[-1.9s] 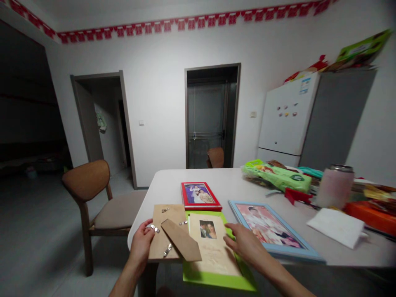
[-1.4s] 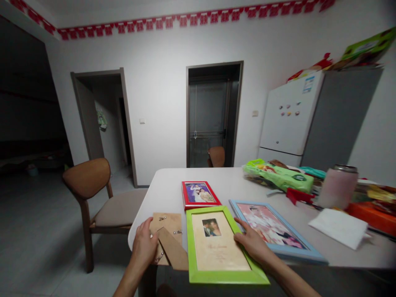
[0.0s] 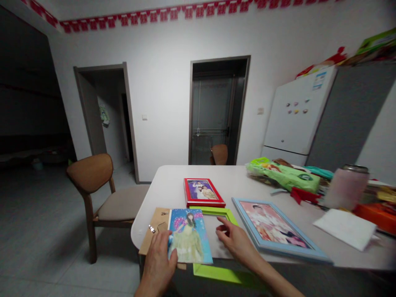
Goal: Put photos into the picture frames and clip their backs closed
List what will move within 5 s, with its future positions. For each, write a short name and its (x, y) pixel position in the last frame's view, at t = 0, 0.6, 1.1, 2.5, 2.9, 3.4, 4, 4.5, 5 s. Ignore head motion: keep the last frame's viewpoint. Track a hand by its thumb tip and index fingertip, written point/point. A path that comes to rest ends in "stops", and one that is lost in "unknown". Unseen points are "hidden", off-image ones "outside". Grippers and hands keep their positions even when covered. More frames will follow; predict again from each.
brown backing board with stand: (160, 230) (160, 230) (160, 230) (187, 230) (216, 235) stops
photo of woman in pale dress: (189, 236) (190, 217) hidden (223, 229) hidden hidden hidden hidden hidden
left hand: (171, 251)/(174, 234) (188, 222)/(191, 216) (205, 256)/(198, 232) (181, 260)/(180, 233) (213, 266)/(211, 249) (225, 287)/(216, 254) (224, 286)/(215, 254) (222, 286)/(215, 255) (222, 291)/(215, 261)
right hand: (219, 231)/(216, 217) (207, 218)/(201, 218) unknown

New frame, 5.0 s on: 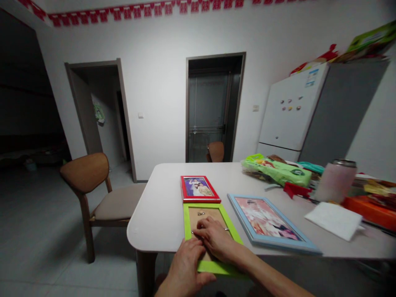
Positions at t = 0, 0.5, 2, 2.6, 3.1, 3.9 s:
lime green picture frame: (211, 234) (208, 236) (277, 203) (268, 217) stops
photo of woman in pale dress: hidden hidden (276, 201) (268, 216) stops
large red picture frame: (199, 188) (199, 188) (199, 188) (199, 188) (199, 188) (218, 215)
left hand: (216, 284)/(210, 255) (214, 286)/(207, 255) (270, 219)/(240, 194) (249, 236)/(244, 224) (198, 212)/(194, 211) (225, 248)/(225, 223)
right hand: (199, 236)/(196, 241) (201, 213)/(200, 215) unknown

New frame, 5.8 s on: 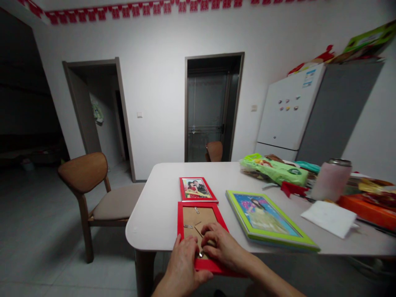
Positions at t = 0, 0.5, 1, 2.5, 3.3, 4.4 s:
large red picture frame: (204, 235) (202, 233) (204, 234) (208, 236) (214, 229) (211, 236)
brown backing board with stand: (202, 231) (202, 231) (202, 231) (161, 232) (155, 230) (155, 230)
purple wedding photo: hidden hidden hidden (207, 233) (207, 222) (180, 230)
left hand: (210, 280)/(201, 243) (211, 280)/(201, 242) (212, 279)/(200, 239) (149, 235)/(148, 220) (225, 257)/(212, 225) (158, 241)/(161, 228)
right hand: (205, 245)/(201, 247) (190, 219)/(189, 221) (197, 217)/(194, 210) (221, 231)/(218, 222) (222, 216)/(224, 199) (221, 226)/(216, 217)

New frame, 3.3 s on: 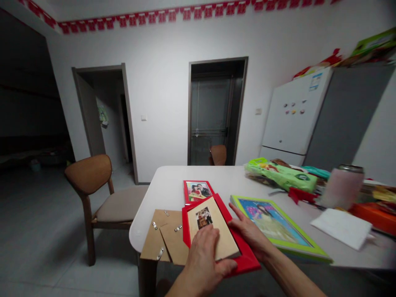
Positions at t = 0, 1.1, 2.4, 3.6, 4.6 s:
large red picture frame: (220, 235) (216, 242) (217, 241) (210, 241) (206, 237)
brown backing board with stand: (166, 236) (166, 236) (166, 236) (165, 237) (206, 233)
purple wedding photo: (212, 228) (185, 235) (221, 236) (207, 238) hidden
left hand: (231, 265)/(218, 231) (162, 245)/(165, 232) (196, 247)/(191, 227) (161, 269)/(164, 235) (200, 262)/(198, 243)
right hand: (228, 222)/(230, 205) (227, 232)/(221, 222) (230, 223)/(219, 215) (198, 226)/(197, 219) (222, 252)/(213, 236)

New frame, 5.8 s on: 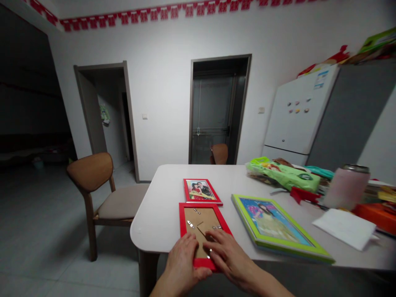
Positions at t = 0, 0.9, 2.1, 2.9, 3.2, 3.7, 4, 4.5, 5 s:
large red picture frame: hidden (206, 234) (210, 222) (283, 217) (278, 221) stops
brown backing board with stand: (204, 230) (204, 230) (209, 220) hidden hidden hidden hidden hidden hidden
small red picture frame: (201, 191) (201, 191) (201, 191) (201, 191) (201, 191) (203, 194) (208, 218) (204, 205) (190, 219)
right hand: (212, 253)/(203, 248) (196, 233)/(188, 234) (236, 216)/(229, 218) (299, 216)/(290, 208) unknown

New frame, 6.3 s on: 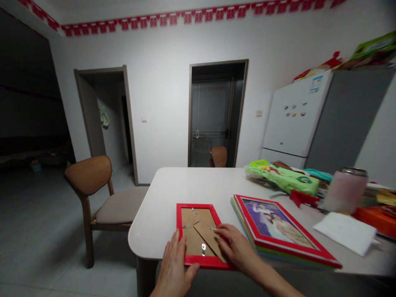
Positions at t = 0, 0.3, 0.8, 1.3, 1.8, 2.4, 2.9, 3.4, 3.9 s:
small red picture frame: (203, 234) (203, 232) (203, 234) (202, 234) (201, 233) (202, 235) (209, 240) (207, 237) (209, 236)
small brown backing board with stand: (202, 233) (202, 233) (202, 233) (202, 233) (202, 233) (202, 233) (204, 225) (161, 233) (164, 235)
left hand: (193, 264)/(186, 241) (199, 265)/(195, 244) (197, 266)/(192, 241) (195, 267)/(193, 249) (196, 266)/(193, 239) (197, 268)/(195, 249) (196, 250)/(194, 233) (148, 234)/(150, 226) (160, 235)/(161, 222)
right hand: (219, 239)/(213, 236) (217, 224)/(215, 226) (216, 227)/(211, 226) (204, 250)/(198, 249) (186, 223)/(185, 225) (196, 221)/(194, 214) (211, 230)/(207, 224) (215, 230)/(214, 221) (225, 226)/(224, 213)

